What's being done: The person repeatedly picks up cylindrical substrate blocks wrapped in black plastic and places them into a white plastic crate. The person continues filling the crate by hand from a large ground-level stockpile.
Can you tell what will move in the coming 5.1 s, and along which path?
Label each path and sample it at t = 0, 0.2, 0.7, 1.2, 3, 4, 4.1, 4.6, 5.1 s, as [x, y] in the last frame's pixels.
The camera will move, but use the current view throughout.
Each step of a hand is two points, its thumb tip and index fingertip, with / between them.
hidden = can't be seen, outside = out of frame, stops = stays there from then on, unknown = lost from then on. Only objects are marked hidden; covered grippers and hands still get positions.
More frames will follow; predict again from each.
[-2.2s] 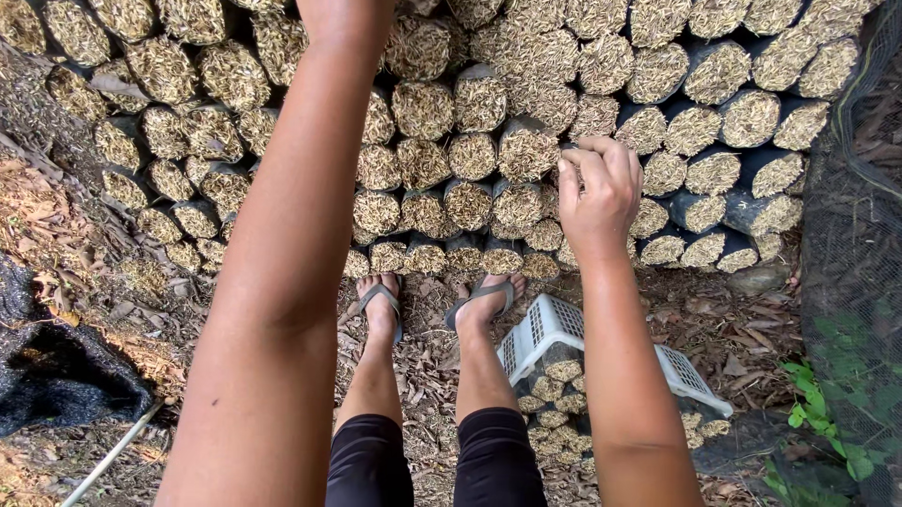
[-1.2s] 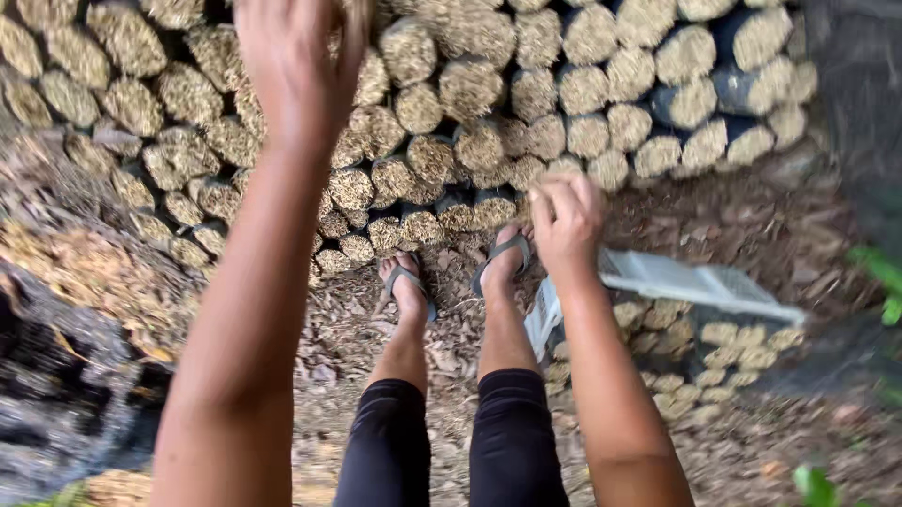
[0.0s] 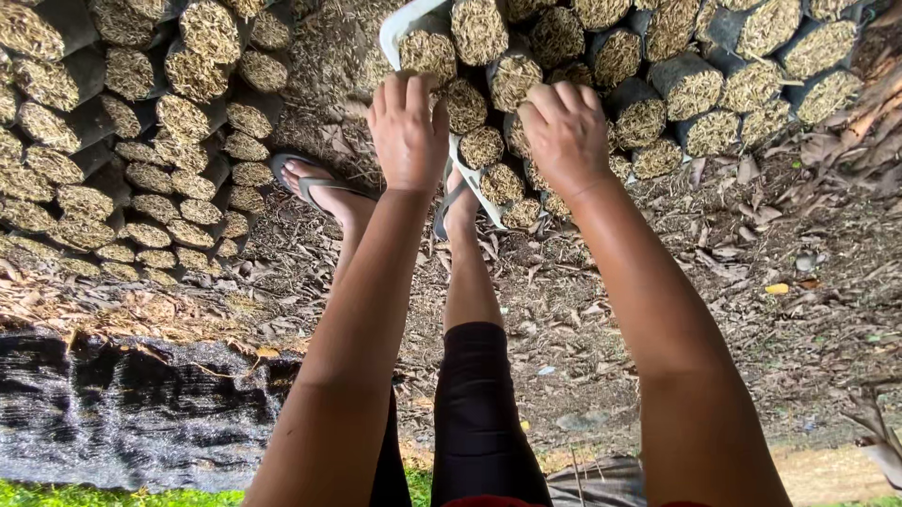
pair of black bags filled with husks: [516, 82] [537, 122] [566, 170] [534, 194] hidden hidden hidden hidden hidden
pair of black bags filled with husks: [426, 59] [420, 62] [448, 61] [409, 108] [97, 205] outside outside outside hidden
left hand: [438, 97]/[428, 78] [422, 76]/[438, 49] [418, 55]/[437, 39] [362, 153]/[368, 130] [56, 253]/[20, 236] outside outside outside [452, 197]/[443, 185]
right hand: [531, 112]/[531, 114] [546, 129]/[545, 131] [575, 186]/[577, 186] [545, 206]/[542, 201] outside outside outside outside [593, 181]/[596, 177]

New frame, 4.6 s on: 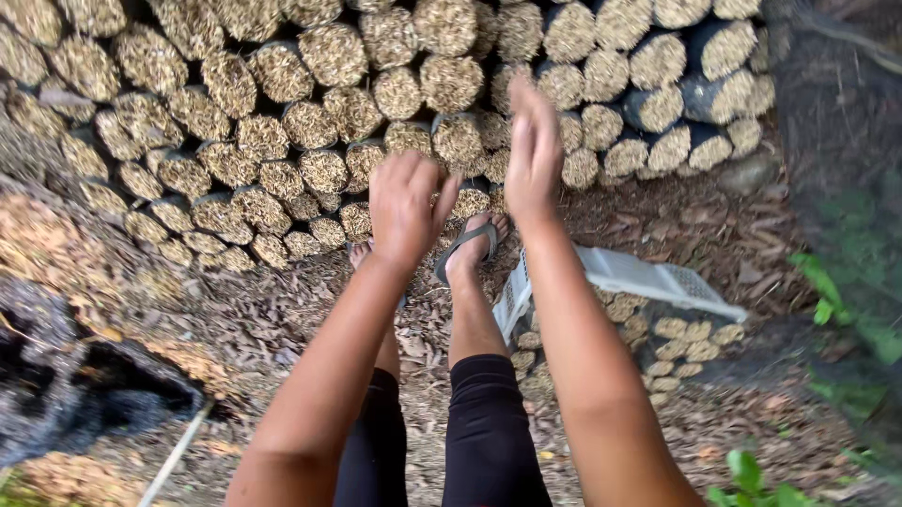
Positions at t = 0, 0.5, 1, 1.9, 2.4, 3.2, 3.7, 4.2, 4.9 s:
pair of black bags filled with husks: hidden hidden [554, 294] [588, 417] [611, 352] hidden hidden hidden hidden
pair of black bags filled with husks: hidden hidden hidden [545, 354] [516, 358] [484, 284] [477, 272] [501, 219] [552, 78]
left hand: [458, 180]/[441, 183] [513, 352]/[512, 343] [530, 339]/[533, 331] [540, 349]/[543, 355] [501, 370]/[515, 357] [475, 299]/[473, 288] [472, 286]/[467, 277] [496, 237]/[497, 224] [540, 103]/[544, 88]
right hand: [523, 123]/[518, 94] [556, 372]/[556, 370] [552, 308]/[553, 309] [591, 427]/[595, 426] [614, 360]/[620, 357] unknown

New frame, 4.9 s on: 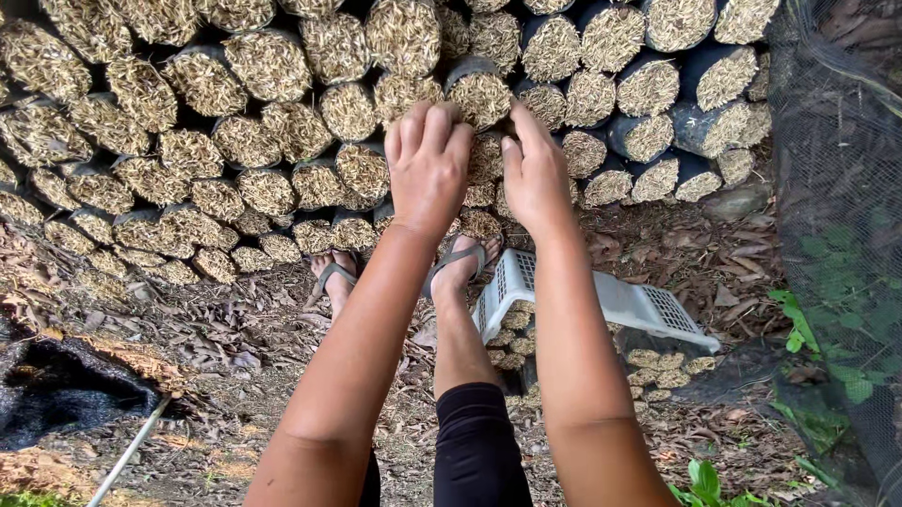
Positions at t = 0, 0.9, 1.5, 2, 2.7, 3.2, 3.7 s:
pair of black bags filled with husks: hidden hidden [536, 367] [522, 391] [515, 413] [593, 290] [539, 103]
pair of black bags filled with husks: hidden hidden hidden hidden [622, 372] [438, 327] [422, 322]
left hand: [460, 141]/[464, 125] [431, 379]/[424, 376] [481, 388]/[485, 381] unknown
right hand: [510, 138]/[513, 98] [483, 375]/[482, 375] [532, 370]/[540, 375] [523, 396]/[522, 401] [511, 424]/[515, 423] [598, 298]/[592, 304] [581, 76]/[567, 84]

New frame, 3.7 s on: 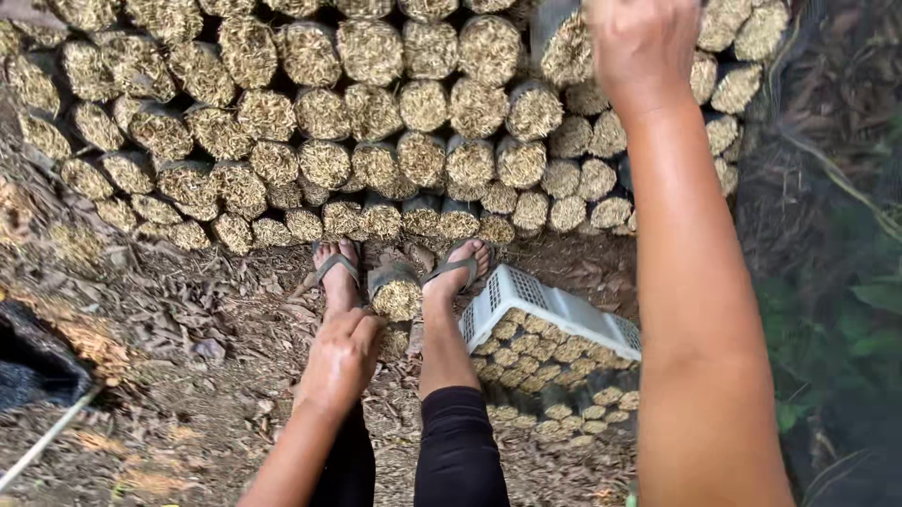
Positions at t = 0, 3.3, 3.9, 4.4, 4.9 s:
black bag filled with husks: hidden [636, 459] [582, 391] [795, 211] outside
right hand: [625, 11]/[608, 19] [706, 470]/[697, 464] [565, 381]/[583, 394] [743, 246]/[782, 249] outside

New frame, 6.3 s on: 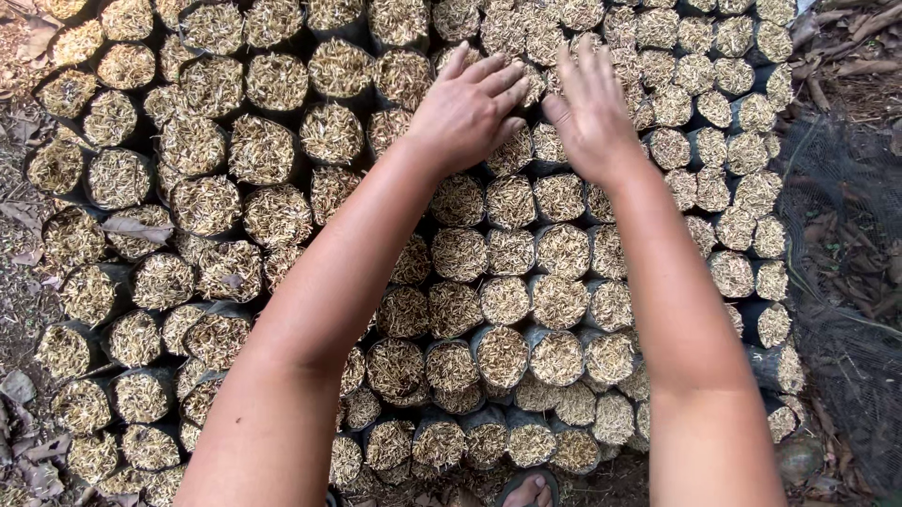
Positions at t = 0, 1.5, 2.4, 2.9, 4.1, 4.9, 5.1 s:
pair of black bags filled with husks: hidden hidden outside outside hidden [574, 467] [542, 438]
left hand: [527, 120]/[529, 75] outside outside outside outside outside outside
right hand: [547, 89]/[566, 37] outside outside outside outside [598, 488]/[608, 489] [556, 447]/[565, 454]

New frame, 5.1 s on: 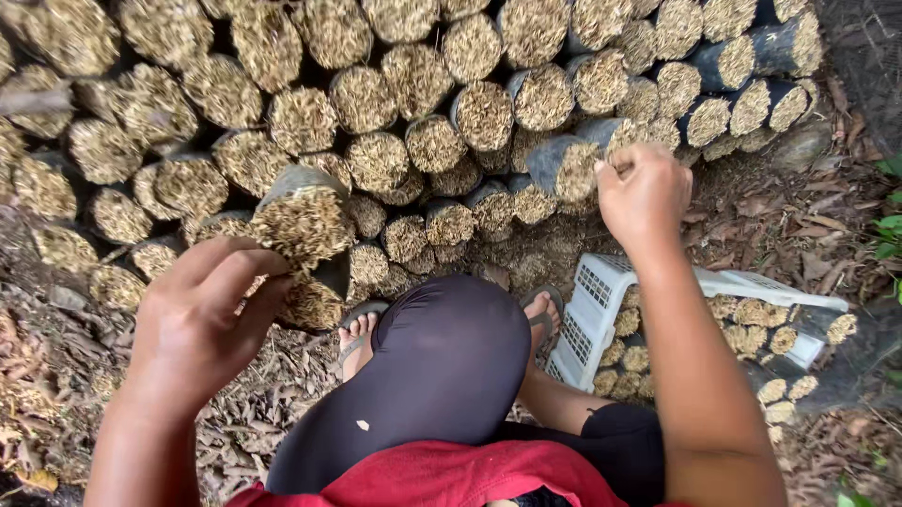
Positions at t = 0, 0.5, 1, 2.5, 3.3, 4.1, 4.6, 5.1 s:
pair of black bags filled with husks: [585, 162] [574, 149] [621, 162] [621, 162] hidden hidden hidden hidden
pair of black bags filled with husks: [306, 251] [393, 233] [513, 210] [508, 199] hidden hidden hidden hidden
pair of black bags filled with husks: hidden hidden hidden hidden [607, 336] [622, 345] [695, 357] [361, 187]
left hand: [283, 279]/[275, 267] [363, 253]/[367, 243] [489, 202]/[498, 201] [442, 240]/[441, 203] [598, 338]/[611, 338] [607, 337]/[611, 328] [668, 341]/[689, 338] [256, 234]/[270, 229]
right hand: [601, 167]/[613, 170] [576, 150]/[589, 150] [543, 223]/[544, 216] [516, 243]/[513, 227] [600, 368]/[611, 367] [594, 365]/[598, 368] [624, 364]/[625, 365] [607, 379]/[608, 374]

